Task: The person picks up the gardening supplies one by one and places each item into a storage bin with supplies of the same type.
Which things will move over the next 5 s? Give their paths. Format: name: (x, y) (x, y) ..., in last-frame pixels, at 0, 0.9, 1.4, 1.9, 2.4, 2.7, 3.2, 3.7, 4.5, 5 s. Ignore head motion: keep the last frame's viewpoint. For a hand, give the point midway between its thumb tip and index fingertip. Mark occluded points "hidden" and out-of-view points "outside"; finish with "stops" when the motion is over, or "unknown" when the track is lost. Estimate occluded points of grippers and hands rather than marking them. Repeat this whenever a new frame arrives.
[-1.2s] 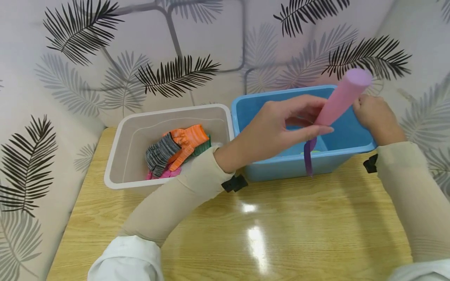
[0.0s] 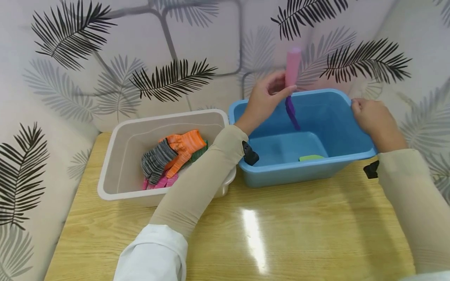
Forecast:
purple trowel with pink handle: (290, 88) (284, 124) (280, 136) (275, 137) (273, 137) (271, 138) (271, 138) (265, 153) stops
left hand: (290, 88) (287, 119) (285, 123) (283, 118) (282, 115) (280, 111) (282, 103) (283, 101) (277, 79) unknown

